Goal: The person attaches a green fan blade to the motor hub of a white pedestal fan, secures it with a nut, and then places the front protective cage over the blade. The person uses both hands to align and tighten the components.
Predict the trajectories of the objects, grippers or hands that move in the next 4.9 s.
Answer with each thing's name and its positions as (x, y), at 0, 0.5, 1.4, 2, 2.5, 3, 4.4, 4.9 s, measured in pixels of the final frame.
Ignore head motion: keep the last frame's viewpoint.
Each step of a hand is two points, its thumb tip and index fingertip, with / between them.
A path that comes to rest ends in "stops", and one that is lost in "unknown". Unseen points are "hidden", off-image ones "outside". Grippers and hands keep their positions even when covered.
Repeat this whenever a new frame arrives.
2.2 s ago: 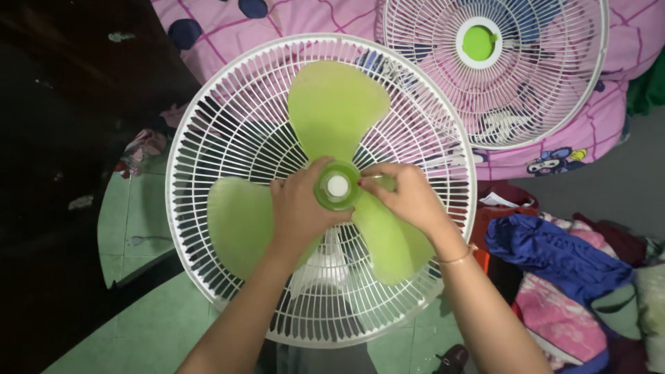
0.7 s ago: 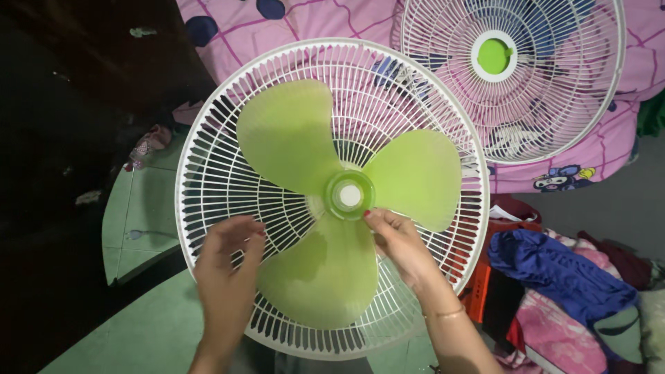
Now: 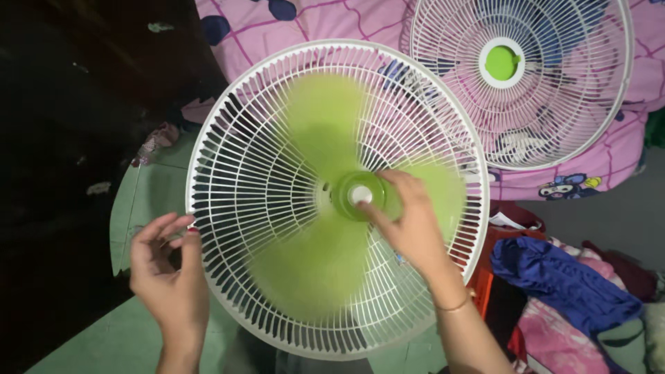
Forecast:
green three-blade fan propeller: (356, 195) (344, 196) (348, 192) (345, 197) (336, 206) (352, 190) stops
white blade nut: (362, 195) (347, 197) (345, 193) (346, 198) (338, 206) (352, 189) (346, 193) (356, 193)
left hand: (189, 232)/(169, 216) (211, 236)/(175, 214) (202, 235)/(181, 199) (200, 236)/(179, 200) (198, 240)/(169, 208) (360, 225)/(327, 181) (356, 222)/(325, 182) (354, 222)/(324, 183)
right hand: (363, 206)/(377, 175) (329, 211)/(338, 171) (333, 213)/(331, 176) (336, 220)/(327, 185) (321, 219)/(331, 174) (349, 200)/(362, 193) (355, 207)/(346, 184) (349, 200)/(360, 183)

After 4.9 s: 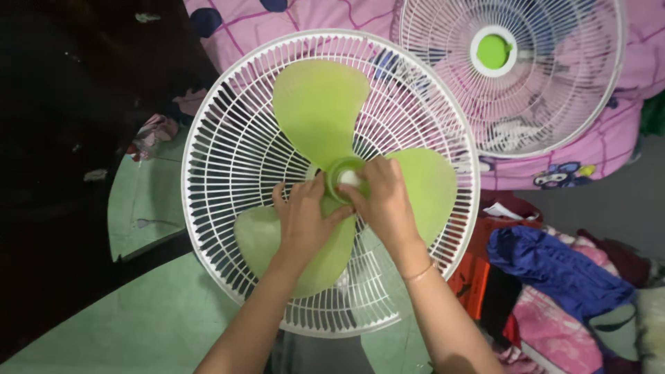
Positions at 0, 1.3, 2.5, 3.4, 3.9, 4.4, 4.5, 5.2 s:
green three-blade fan propeller: (346, 180) (343, 182) (342, 181) (347, 181) (403, 175) (496, 221) stops
white blade nut: (349, 180) (346, 183) (345, 177) (407, 172) (446, 168) (541, 225) stops
left hand: (350, 211)/(321, 173) (346, 214)/(315, 175) (351, 212)/(319, 173) (335, 176)/(338, 176) (319, 181)/(326, 165) (331, 202)/(324, 184) (337, 198)/(329, 179) (340, 194)/(339, 186)
right hand: (344, 188)/(355, 172) (352, 194)/(359, 178) (347, 188)/(353, 165) (362, 180)/(366, 160) (421, 166)/(423, 153) (523, 213)/(517, 198) stops

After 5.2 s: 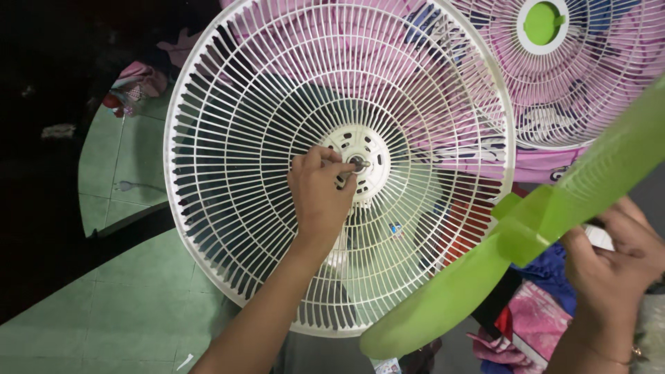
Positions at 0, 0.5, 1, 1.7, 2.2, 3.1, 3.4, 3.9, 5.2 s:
green three-blade fan propeller: (532, 224) (618, 190) (553, 131) (439, 128) (399, 154) (378, 165) (373, 158) (364, 164) (387, 158)
white blade nut: (597, 238) hidden hidden hidden (443, 138) (418, 152) (410, 147) (397, 153) (421, 143)
left hand: (354, 178)/(354, 168) (357, 179)/(358, 164) (353, 180)/(359, 163) (344, 175)/(354, 163) (351, 185)/(348, 161) (298, 218)/(316, 197) (293, 215)/(307, 197) (366, 190)/(345, 164) (363, 182)/(359, 157)
right hand: (569, 220)/(569, 205) (600, 165)/(604, 148) (528, 131)/(519, 123) (455, 122)/(441, 119) (414, 144)/(410, 140) (395, 153)/(394, 134) (388, 149)/(387, 131) (380, 152)/(377, 137) (395, 147)/(388, 130)

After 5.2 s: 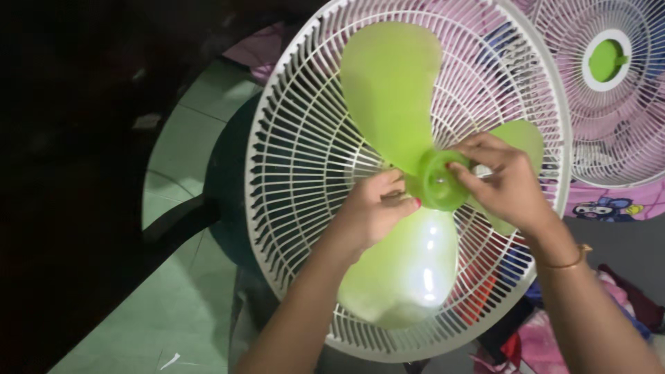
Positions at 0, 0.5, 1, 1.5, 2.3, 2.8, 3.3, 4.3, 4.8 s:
green three-blade fan propeller: (443, 180) (427, 186) (414, 171) (421, 180) (410, 178) (407, 174) (409, 177) (417, 165) (411, 168)
white blade nut: (481, 170) (477, 173) (473, 176) (434, 181) (437, 180) (427, 177) (430, 186) (433, 179) (424, 179)
left hand: (417, 201)/(410, 173) (419, 192)/(414, 170) (401, 174)/(395, 165) (398, 181)/(393, 171) (393, 181)/(388, 174) (393, 180)/(384, 173) (393, 182)/(388, 172) (399, 179)/(394, 166) (394, 179)/(391, 169)
right hand: (454, 170)/(447, 152) (449, 168)/(446, 141) (448, 172)/(451, 160) (424, 198)/(437, 165) (437, 193)/(440, 168) (420, 189)/(434, 179) (441, 203)/(431, 177) (427, 189)/(444, 174) (421, 188)/(435, 170)

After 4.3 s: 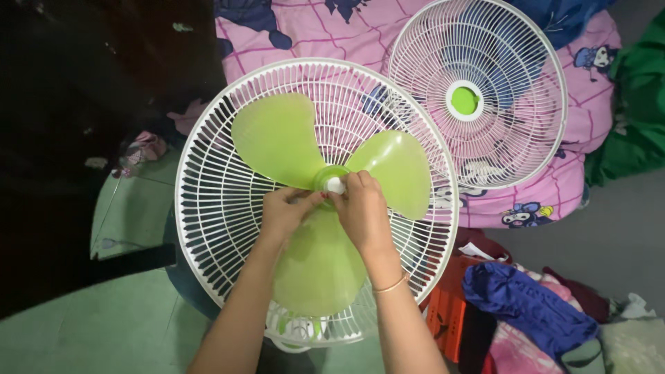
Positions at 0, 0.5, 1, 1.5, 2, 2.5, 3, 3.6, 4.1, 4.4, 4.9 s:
green three-blade fan propeller: (334, 184) (328, 187) (330, 183) (325, 188) (326, 191) (324, 191) stops
white blade nut: (336, 186) (330, 188) (330, 184) (325, 189) (328, 191) (325, 191) (324, 191) stops
left hand: (321, 196)/(318, 189) (315, 196)/(314, 190) (315, 194)/(316, 189) (314, 202)/(311, 196) (313, 204)/(311, 195) (311, 202)/(308, 195) stops
right hand: (333, 194)/(342, 181) (330, 195)/(339, 181) (331, 191)/(343, 177) (327, 198)/(338, 179) (331, 198)/(337, 180) (327, 199)/(333, 181) (322, 196)/(335, 184) (325, 199)/(327, 180) (325, 193)/(328, 185) (320, 193)/(321, 190) (320, 195)/(325, 183)

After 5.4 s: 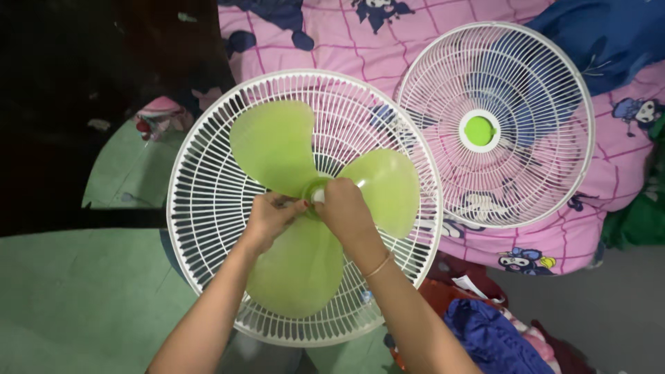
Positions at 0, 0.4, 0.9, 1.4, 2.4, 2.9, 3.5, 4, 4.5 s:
right hand: (313, 203)/(320, 196) (314, 208)/(320, 199) (315, 200)/(322, 189) (313, 202)/(319, 181) (342, 205)/(348, 197) (335, 216)/(327, 221) (335, 213)/(325, 215) (336, 214)/(325, 215) (329, 211)/(323, 210)

